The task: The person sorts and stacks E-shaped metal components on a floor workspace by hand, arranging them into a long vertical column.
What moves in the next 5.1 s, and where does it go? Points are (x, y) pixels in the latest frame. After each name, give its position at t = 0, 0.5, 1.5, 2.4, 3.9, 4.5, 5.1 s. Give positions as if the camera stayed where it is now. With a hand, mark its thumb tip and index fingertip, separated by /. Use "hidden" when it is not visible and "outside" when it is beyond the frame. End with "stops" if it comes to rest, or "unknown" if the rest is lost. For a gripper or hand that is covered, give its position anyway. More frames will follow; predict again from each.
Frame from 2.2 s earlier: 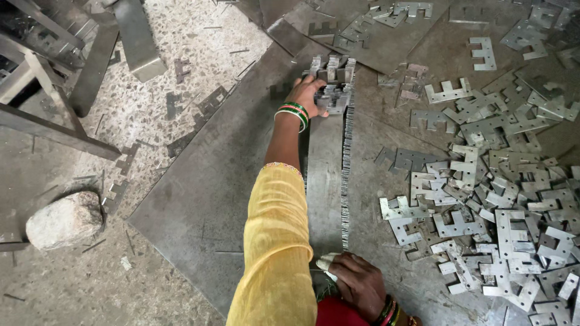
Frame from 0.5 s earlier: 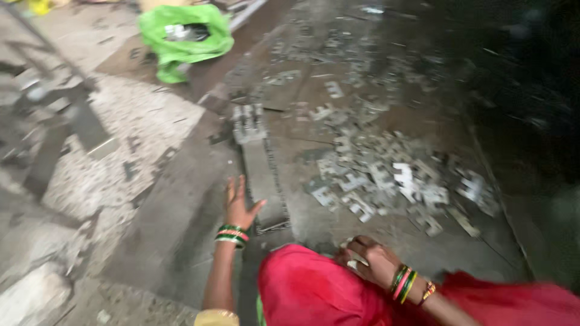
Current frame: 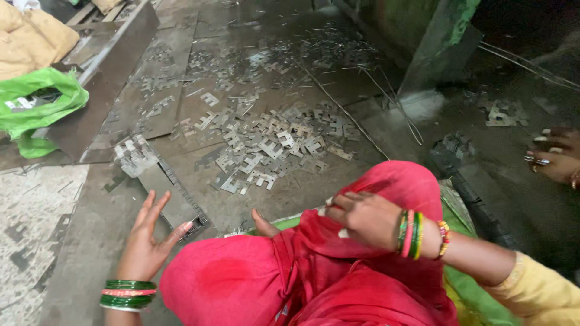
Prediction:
left hand: (189, 227)/(166, 192) (218, 231)/(214, 166) (286, 148)/(286, 145) (289, 162)/(291, 158) (272, 154)/(286, 153) (283, 155)/(283, 149) (280, 149)/(286, 158)
right hand: (342, 236)/(323, 210) (449, 142)/(439, 100) (327, 159)/(334, 155) (339, 155)/(331, 153) (307, 132)/(308, 121) (313, 153)/(310, 150) (308, 162)/(303, 158)

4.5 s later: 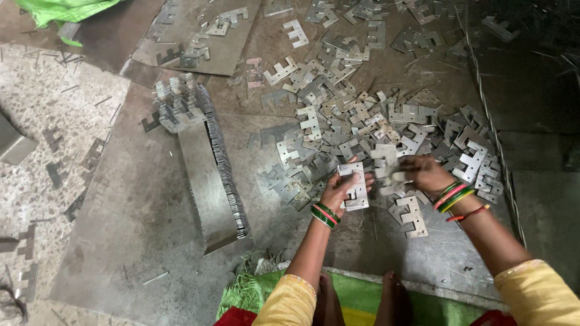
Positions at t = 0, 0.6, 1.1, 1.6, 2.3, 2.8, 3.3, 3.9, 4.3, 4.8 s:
handful of E-shaped metal plates: (353, 186) (366, 188) (367, 186) (339, 186) (338, 191) (333, 190) (331, 192) (326, 195) (319, 185) (320, 177)
left hand: (355, 175)/(358, 158) (356, 165)/(357, 165) (349, 161)/(354, 164) (320, 157)/(346, 155) (336, 173)/(340, 165) (321, 164)/(339, 165) (319, 166)/(338, 166) (329, 186)/(329, 167) (304, 164)/(327, 166) (305, 161)/(323, 159)
right hand: (399, 177)/(396, 164) (387, 186)/(381, 172) (385, 186)/(385, 171) (373, 193)/(372, 183) (392, 160)/(407, 149) (382, 137)/(387, 122) (386, 138)/(392, 128) (353, 166)/(359, 162) (356, 152)/(350, 133) (353, 123)/(351, 112)

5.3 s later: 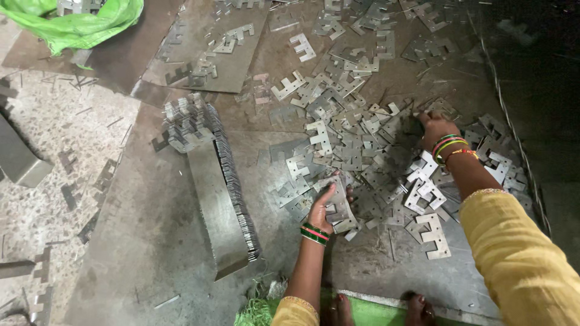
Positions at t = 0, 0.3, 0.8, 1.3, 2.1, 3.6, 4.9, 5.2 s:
handful of E-shaped metal plates: (338, 205) (345, 206) (351, 210) (352, 215) (350, 218) (342, 210) stops
left hand: (331, 184)/(339, 178) (338, 187)/(344, 179) (338, 188)/(349, 180) (333, 184)/(359, 191) (342, 186)/(359, 193) (328, 185)/(339, 179) (317, 185)/(329, 182) (317, 185)/(330, 182)
right hand: (422, 137)/(419, 112) (414, 166)/(403, 151) (421, 190)/(436, 178) (399, 204)/(395, 189) (404, 187)/(389, 171) (408, 191)/(406, 168) (402, 167)/(388, 150) (412, 177)/(409, 162)

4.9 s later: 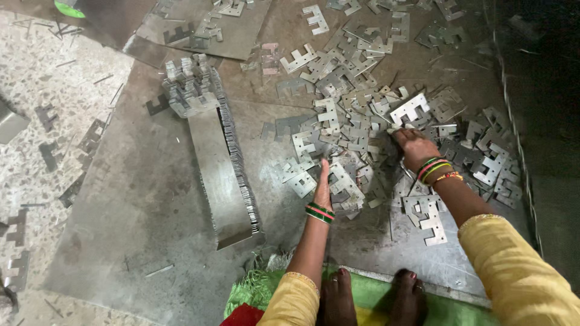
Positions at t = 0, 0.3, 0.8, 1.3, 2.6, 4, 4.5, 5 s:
left hand: (323, 161)/(332, 161) (322, 162)/(333, 161) (326, 167)/(340, 166) (308, 160)/(313, 157) (325, 167)/(328, 160) (327, 168)/(343, 169) (324, 166)/(331, 168) (324, 165)/(336, 164)
right hand: (408, 150)/(396, 132) (416, 161)/(413, 146) (377, 174)/(369, 154) (365, 190)/(379, 174) (384, 159)/(404, 142) (401, 170)/(389, 162) (403, 172)/(397, 162) (390, 166)/(388, 149)

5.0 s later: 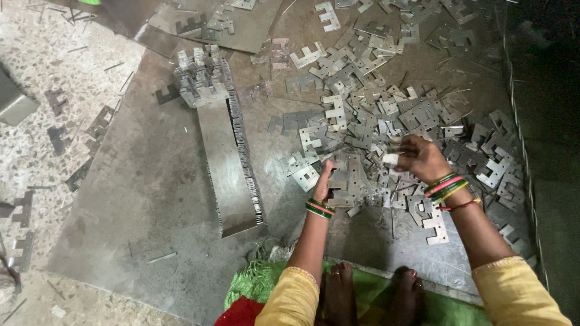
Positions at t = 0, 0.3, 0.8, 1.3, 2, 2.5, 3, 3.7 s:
handful of E-shaped metal plates: (347, 182) (344, 181) (335, 177) (326, 179) (322, 178) (318, 174) (317, 174) (305, 171)
left hand: (329, 161)/(341, 160) (336, 164)/(341, 163) (321, 161)/(330, 159) (312, 161)/(319, 160) (304, 163)/(314, 159) (305, 159)/(315, 156) (295, 157)/(311, 155) (293, 160)/(299, 161)
right hand: (397, 164)/(395, 148) (413, 171)/(413, 153) (364, 192)/(369, 177) (382, 178)/(383, 166) (379, 174)/(381, 160) (366, 135)/(385, 120) (376, 131)/(354, 117) (371, 145)/(355, 130)

